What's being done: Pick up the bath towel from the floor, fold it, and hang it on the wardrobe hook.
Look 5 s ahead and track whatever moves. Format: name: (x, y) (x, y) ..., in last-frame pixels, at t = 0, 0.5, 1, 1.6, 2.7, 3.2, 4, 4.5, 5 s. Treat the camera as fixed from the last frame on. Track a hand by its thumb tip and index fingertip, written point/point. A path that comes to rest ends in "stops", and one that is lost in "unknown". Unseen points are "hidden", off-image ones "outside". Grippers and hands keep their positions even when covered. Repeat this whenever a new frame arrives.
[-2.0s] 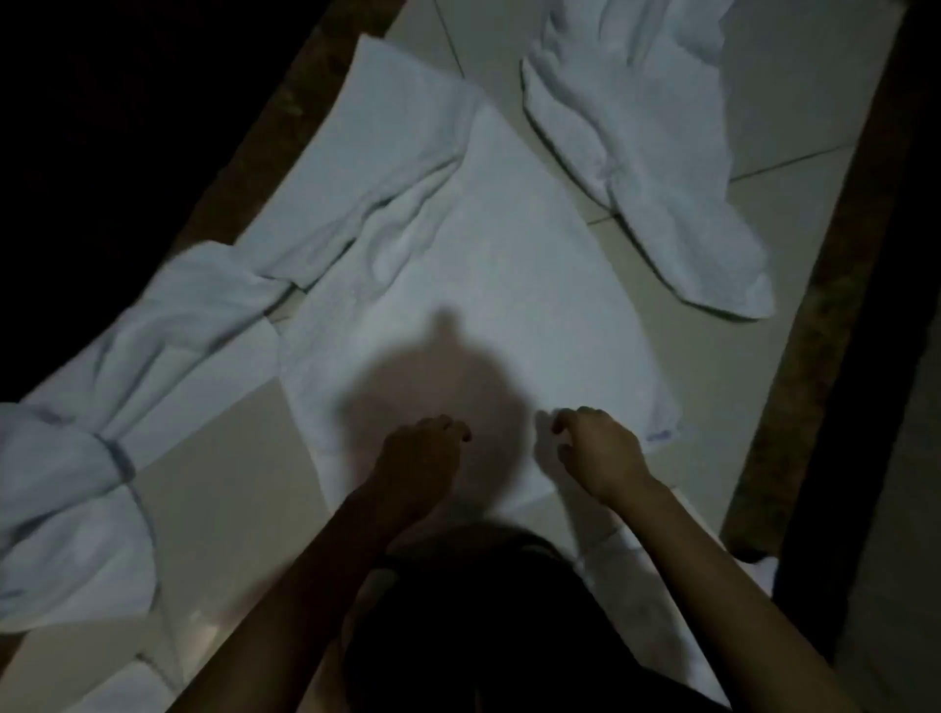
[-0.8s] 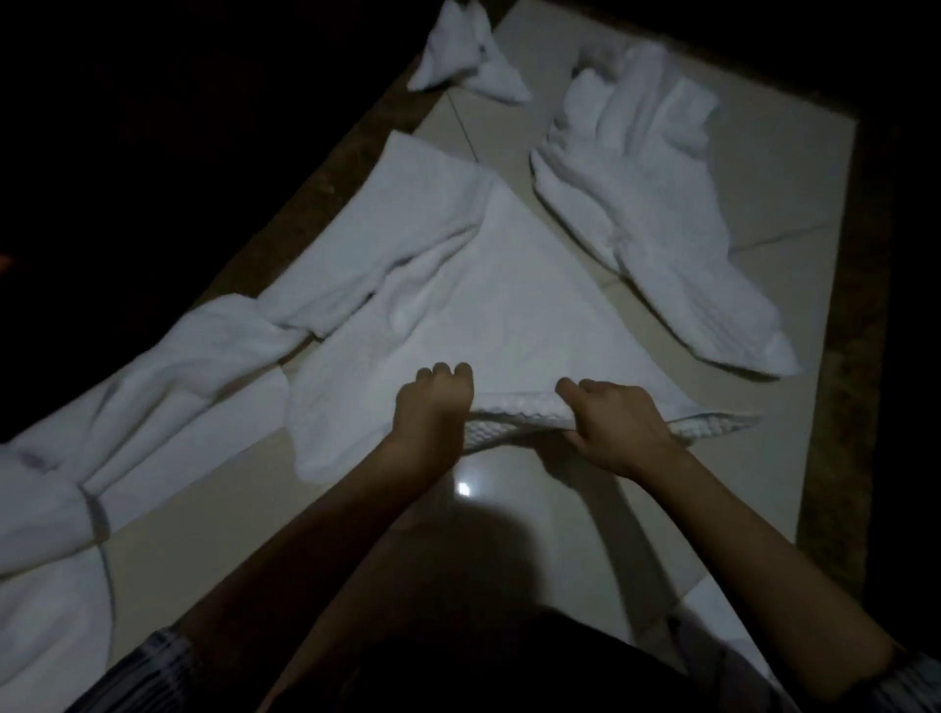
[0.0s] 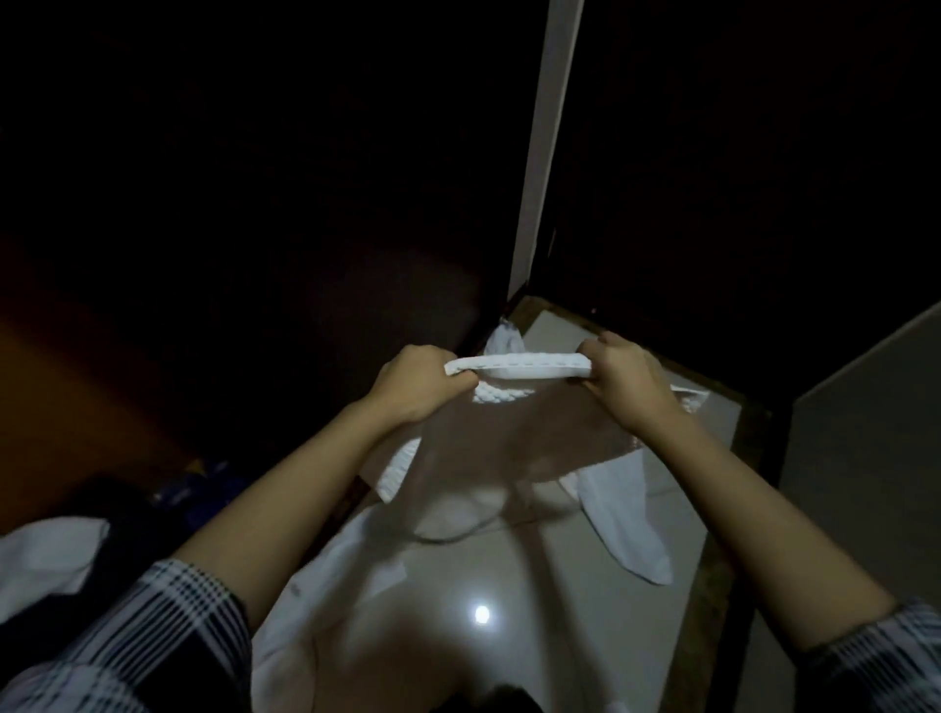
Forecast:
white textured bath towel: (493, 448) (431, 420) (441, 324) (585, 319) (540, 277) (580, 226) (478, 341) (490, 326) (470, 338)
left hand: (469, 374)/(452, 394) outside outside outside (594, 82)/outside outside unknown
right hand: (576, 370)/(585, 364) outside/(799, 0) unknown

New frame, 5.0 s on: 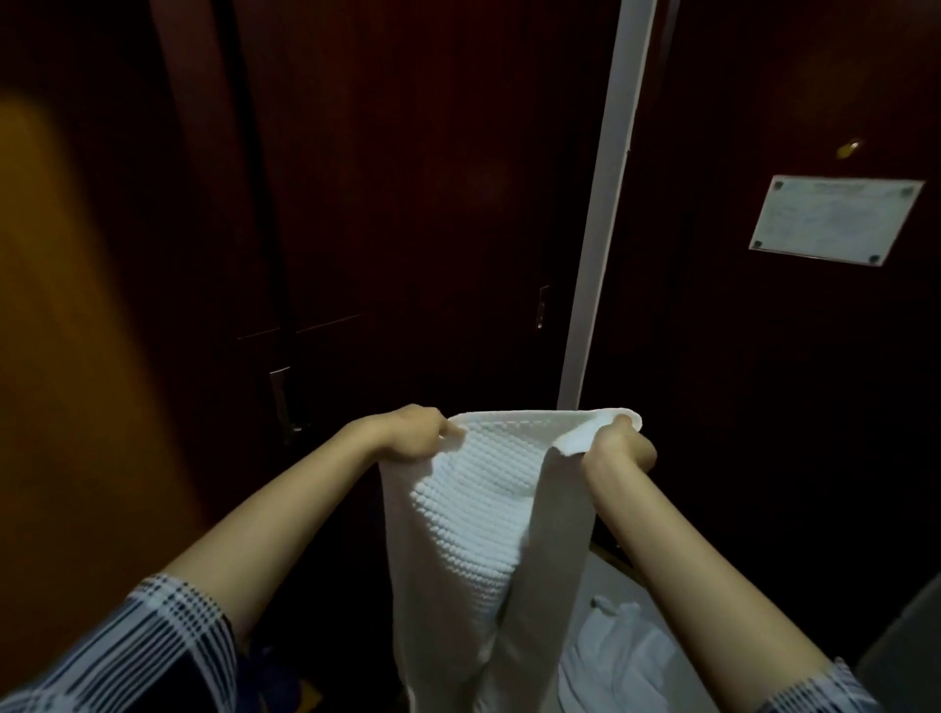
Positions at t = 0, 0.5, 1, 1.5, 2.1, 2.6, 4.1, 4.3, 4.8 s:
white textured bath towel: (485, 573) (455, 555) (443, 531) (390, 540) (226, 580) (187, 541) (76, 537) (87, 551) (56, 609)
left hand: (448, 431)/(461, 431) (479, 391)/(480, 383) (427, 378)/(449, 372) (365, 349)/(396, 357) (241, 396)/(255, 409) (112, 352)/(190, 370) outside outside outside
right hand: (616, 426)/(610, 438) (480, 394)/(464, 403) (419, 403)/(451, 377) (367, 358)/(391, 358) (201, 435)/(192, 447) (127, 384)/(153, 408) (114, 426)/(164, 422) (135, 429)/(173, 407) (137, 390)/(160, 391)

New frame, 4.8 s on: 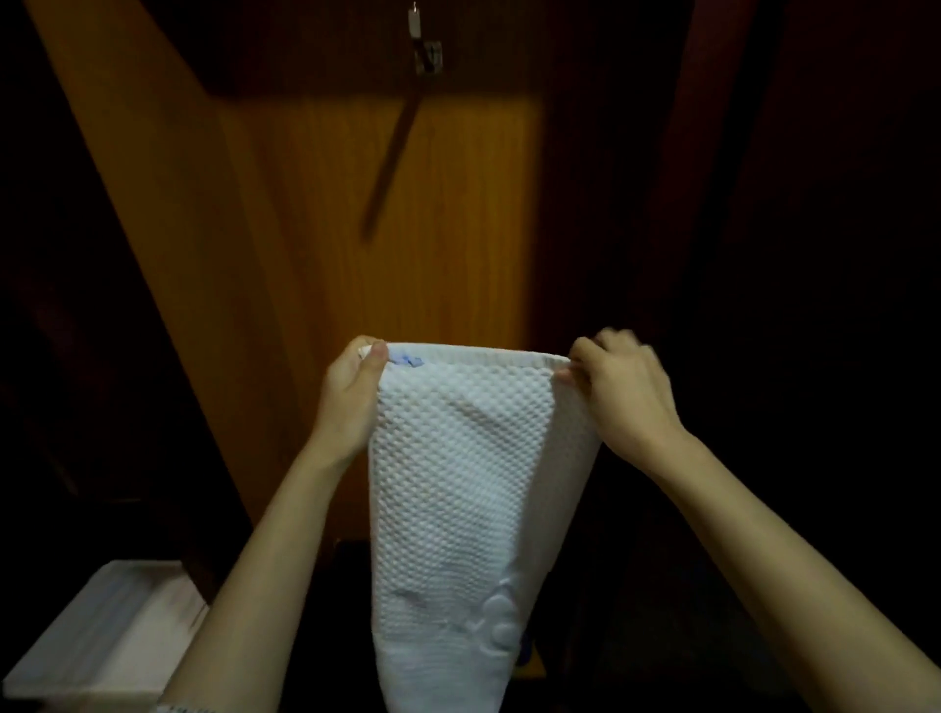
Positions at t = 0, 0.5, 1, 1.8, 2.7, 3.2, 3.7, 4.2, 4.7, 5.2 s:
white textured bath towel: (463, 522) (477, 587) (472, 684) (476, 673) outside (428, 628) (398, 506) (428, 464) (419, 449) (434, 388)
left hand: (380, 338)/(392, 362) (382, 448)/(406, 464) (421, 496)/(431, 493) (473, 511)/(499, 497) (495, 514)/(516, 525) (396, 424)/(401, 460) (365, 355)/(383, 353) (412, 420)/(429, 397) (384, 302)/(387, 306) (402, 370)/(416, 331)
right hand: (559, 363)/(573, 369) (570, 437)/(570, 446) (543, 542)/(519, 527) (486, 558)/(497, 543) (501, 544)/(541, 529) (474, 513)/(514, 492) (418, 362)/(412, 352) (422, 236)/(421, 237) (446, 448)/(434, 443) (451, 378)/(482, 351)

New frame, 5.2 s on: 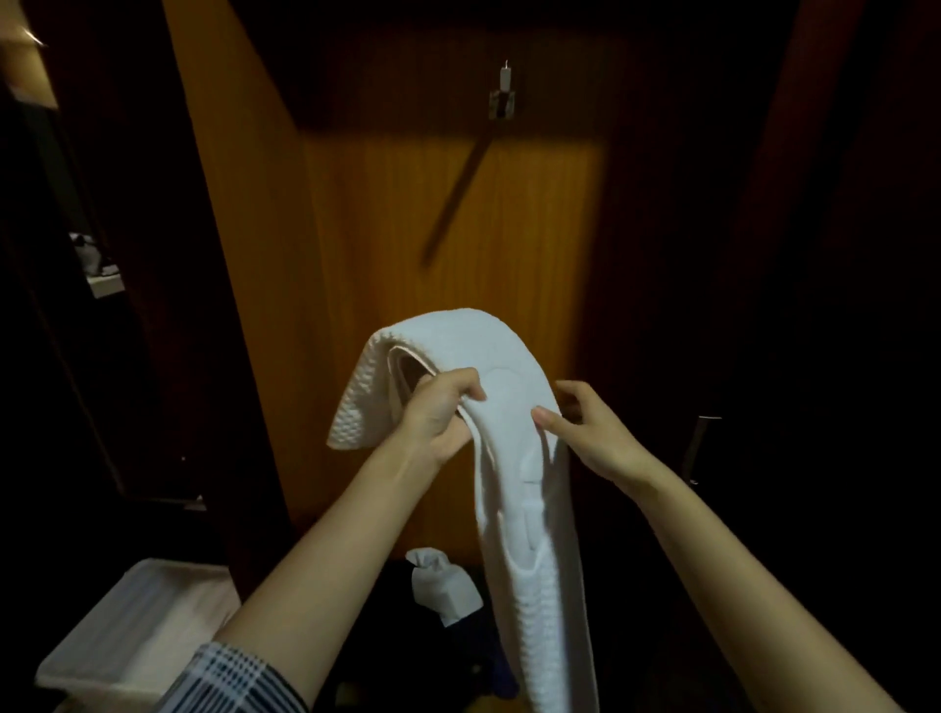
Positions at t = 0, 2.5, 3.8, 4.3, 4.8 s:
white textured bath towel: (507, 419) hidden (455, 397) (447, 396) (441, 396)
right hand: (525, 410)/(550, 386) (423, 549)/(442, 516) (510, 560)/(516, 568) unknown

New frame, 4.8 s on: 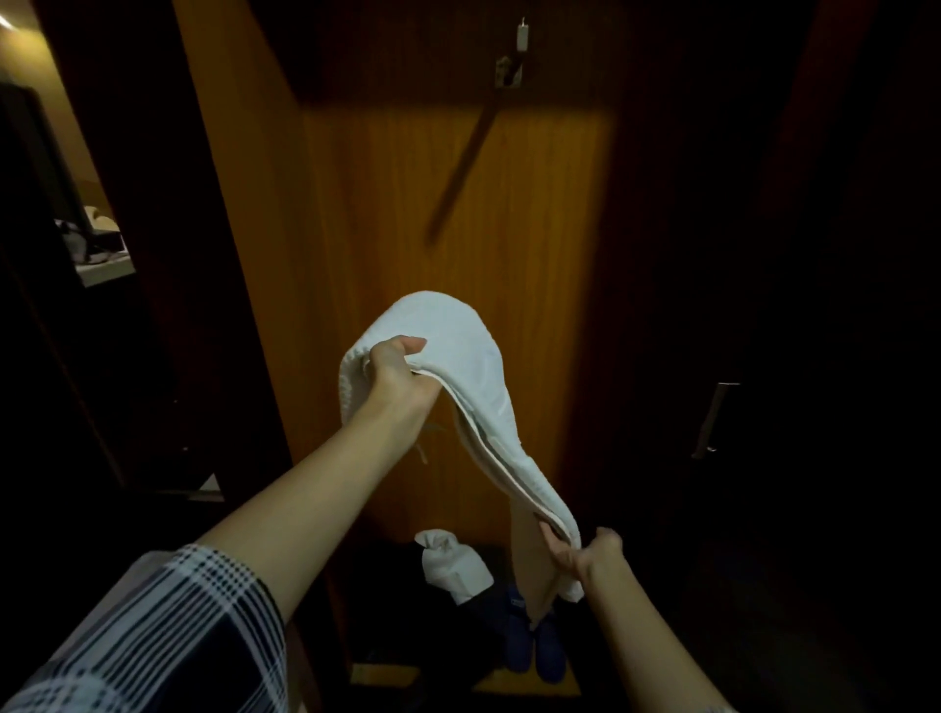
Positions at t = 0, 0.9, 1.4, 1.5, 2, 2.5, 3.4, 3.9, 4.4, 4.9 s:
white textured bath towel: (463, 368) (431, 110) outside outside outside (536, 56) (542, 29) (521, 21) (511, 147) (510, 188)
left hand: (419, 356)/(415, 338) (242, 69)/(276, 119) unknown
right hand: (590, 523)/(561, 534) (659, 153)/(638, 177) unknown

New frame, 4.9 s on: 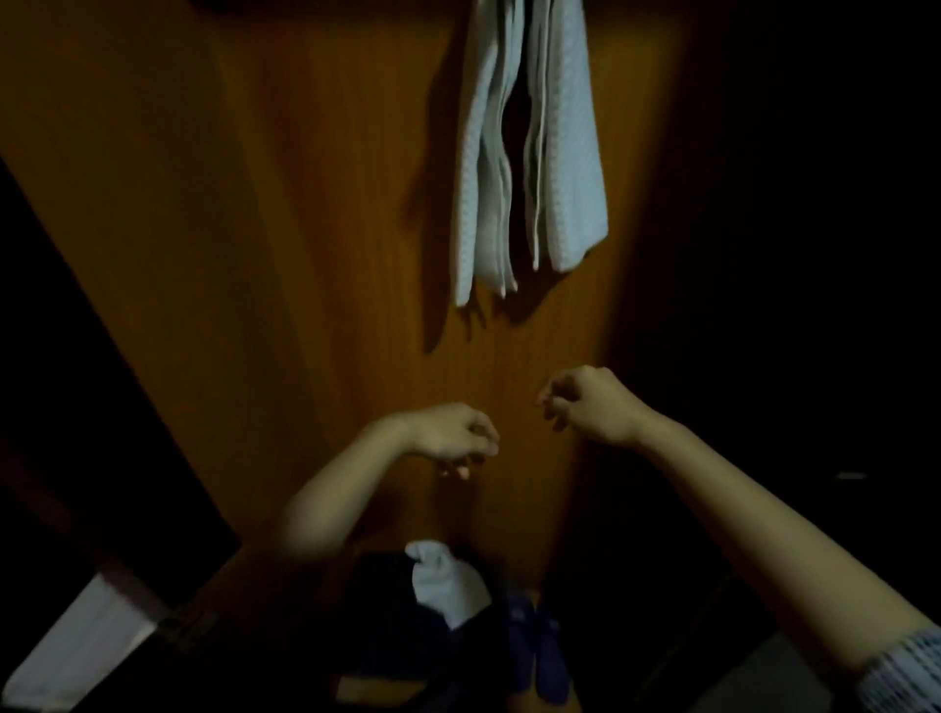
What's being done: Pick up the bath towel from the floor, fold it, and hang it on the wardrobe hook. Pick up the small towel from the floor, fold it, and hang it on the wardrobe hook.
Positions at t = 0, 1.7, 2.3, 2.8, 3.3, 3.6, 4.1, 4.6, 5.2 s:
left hand: (498, 445)/(499, 442) outside outside outside (533, 701)/outside (532, 630)/(492, 659) (508, 602)/(520, 610) outside/(569, 696) outside
right hand: (550, 399)/(539, 407) outside outside outside (637, 660)/(693, 688) (791, 536)/(820, 581) outside/(842, 702) outside/(633, 698) outside

